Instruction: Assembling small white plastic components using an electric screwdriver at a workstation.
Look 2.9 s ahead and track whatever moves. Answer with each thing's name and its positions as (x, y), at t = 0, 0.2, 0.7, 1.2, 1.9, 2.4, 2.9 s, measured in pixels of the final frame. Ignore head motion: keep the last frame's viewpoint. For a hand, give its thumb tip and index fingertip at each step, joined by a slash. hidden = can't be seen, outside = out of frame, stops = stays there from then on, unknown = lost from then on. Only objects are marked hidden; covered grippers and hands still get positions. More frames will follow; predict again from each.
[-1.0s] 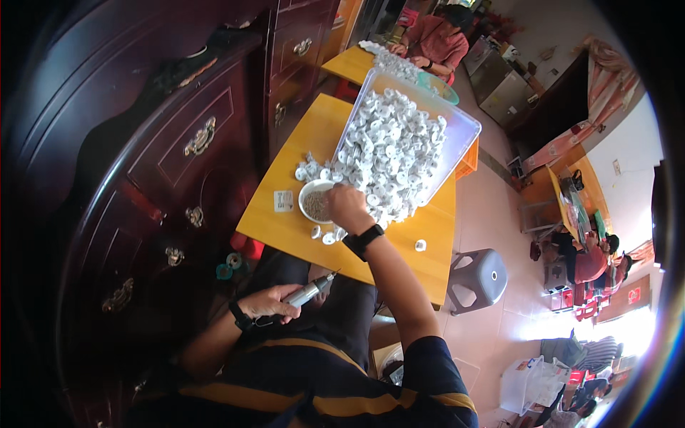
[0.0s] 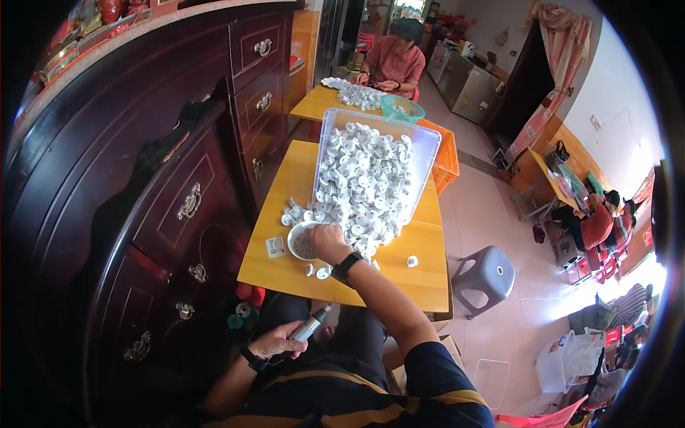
silver electric screwdriver: (308, 327) (306, 326) (311, 319) (318, 324) (324, 318) (326, 320) (334, 316)
tiny metal screw: hidden hidden (344, 278) (344, 295) (352, 282) (355, 283) (360, 282)
small white plastic component: hidden hidden hidden (374, 264) (374, 264) (375, 266) (372, 278)
left hand: (306, 346)/(311, 332) (304, 346)/(310, 331) (308, 341)/(316, 321) (318, 341)/(324, 329) (327, 336)/(330, 327) (328, 338)/(332, 326) (338, 331)/(341, 321)
right hand: (312, 237)/(314, 236) (313, 238)/(311, 237) (350, 261)/(348, 258) (351, 283)/(350, 282) (385, 263)/(384, 256) (376, 267)/(376, 259) (370, 279)/(370, 271)

